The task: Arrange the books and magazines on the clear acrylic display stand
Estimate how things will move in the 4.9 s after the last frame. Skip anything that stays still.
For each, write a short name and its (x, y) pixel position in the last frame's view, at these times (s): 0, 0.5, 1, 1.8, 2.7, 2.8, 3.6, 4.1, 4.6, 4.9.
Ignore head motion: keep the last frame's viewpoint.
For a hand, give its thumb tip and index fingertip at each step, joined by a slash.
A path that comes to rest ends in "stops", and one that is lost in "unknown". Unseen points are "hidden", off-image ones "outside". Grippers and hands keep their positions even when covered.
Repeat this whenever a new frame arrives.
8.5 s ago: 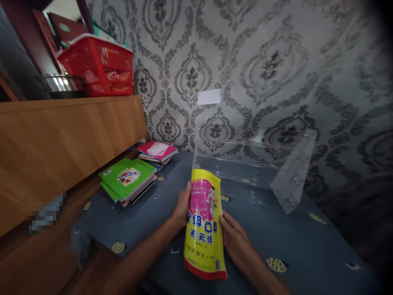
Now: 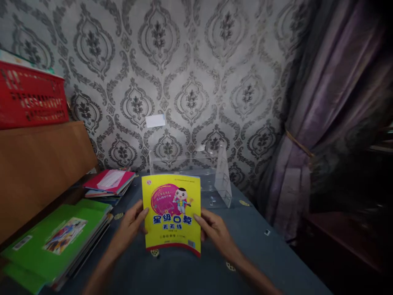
yellow math workbook: (172, 215) (175, 123) (174, 122) (169, 119) (168, 136) (167, 139) (170, 114) (169, 129) (169, 134) (168, 134)
left hand: (152, 207)/(153, 206) (154, 125)/(154, 121) (156, 122)/(157, 118) (153, 119)/(153, 117) (154, 134)/(153, 136) (153, 138)/(152, 139) (152, 109)/(153, 111) (155, 124)/(155, 125) (155, 131)/(155, 134) (159, 141)/(158, 138)
right hand: (192, 215)/(188, 219) (197, 130)/(195, 133) (192, 122)/(192, 125) (185, 119)/(185, 121) (182, 136)/(181, 139) (180, 140)/(181, 141) (185, 107)/(184, 106) (184, 121)/(183, 120) (181, 132)/(180, 132) (181, 140)/(180, 137)

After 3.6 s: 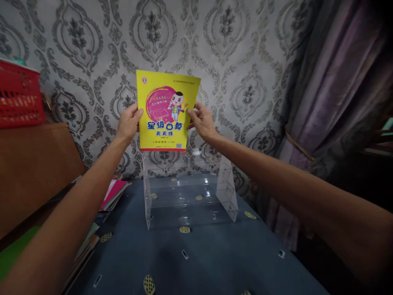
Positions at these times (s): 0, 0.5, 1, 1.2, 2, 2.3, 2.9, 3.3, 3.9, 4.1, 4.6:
yellow math workbook: (166, 116) (165, 133) (164, 138) stops
left hand: (145, 109)/(145, 112) (148, 127)/(148, 128) (149, 135)/(149, 138) (153, 147)/(152, 143) (153, 148)/(151, 146) unknown
right hand: (184, 107)/(183, 106) (182, 124)/(181, 122) (178, 136)/(177, 135) (178, 145)/(177, 141) (178, 145)/(177, 141) (179, 145)/(178, 143) (178, 145)/(177, 144) (178, 146)/(178, 144) (182, 149)/(178, 143) stops

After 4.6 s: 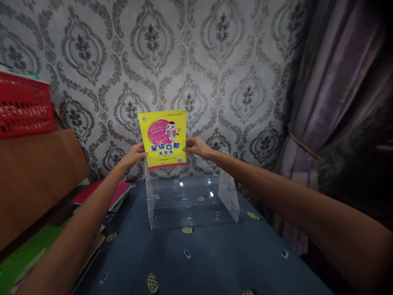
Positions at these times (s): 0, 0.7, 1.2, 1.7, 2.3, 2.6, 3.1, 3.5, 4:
yellow math workbook: (165, 143) (168, 139) (169, 138) (173, 138) (174, 138) (174, 138) (172, 139) (168, 140) (165, 139)
left hand: (151, 154)/(152, 146) (153, 147)/(153, 146) (154, 146)/(156, 145) (155, 152)/(156, 150) (150, 160)/(151, 159) (150, 162)/(152, 159) (149, 160)/(153, 158) (148, 158)/(154, 154) (153, 154)/(153, 150)
right hand: (181, 152)/(178, 147) (184, 150)/(183, 145) (185, 149)/(183, 144) (189, 151)/(188, 144) (191, 150)/(189, 146) (190, 150)/(188, 145) (190, 150)/(188, 146) (184, 151)/(181, 146) (181, 152)/(180, 147)

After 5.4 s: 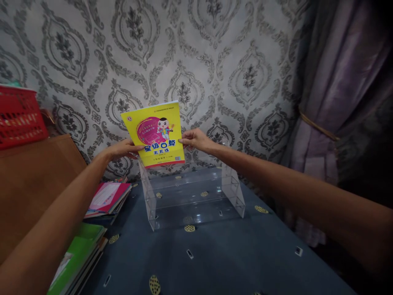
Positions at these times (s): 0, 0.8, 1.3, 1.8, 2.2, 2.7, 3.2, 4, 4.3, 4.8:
left hand: (145, 148)/(148, 147) (147, 145)/(147, 149) (148, 151)/(149, 151) (148, 152)/(148, 151) (148, 151)/(149, 152) (143, 148)/(143, 151) (129, 208)/(133, 204) (103, 220)/(96, 209) (67, 269)/(53, 257) outside/(54, 272)
right hand: (176, 142)/(180, 143) (178, 142)/(179, 144) (177, 144)/(180, 144) (178, 144)/(180, 145) (179, 144)/(179, 145) (184, 140)/(182, 141) (174, 217)/(166, 218) (161, 263)/(156, 265) stops

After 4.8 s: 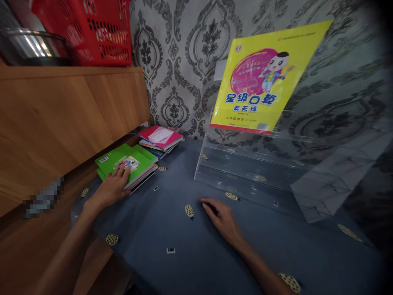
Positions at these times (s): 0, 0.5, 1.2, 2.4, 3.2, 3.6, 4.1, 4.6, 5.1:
green illustrated storybook: (124, 165) (126, 167) hidden (190, 220) (218, 236) (214, 246) (210, 249) stops
left hand: (127, 190)/(130, 167) (126, 187)/(134, 174) unknown
right hand: (204, 203)/(197, 202) (204, 204)/(197, 203) (179, 207)/(174, 202) (210, 226)/(210, 218) (247, 236)/(225, 215) (227, 227)/(225, 224) (245, 240)/(240, 231) (192, 214)/(193, 199) (222, 208)/(218, 199)

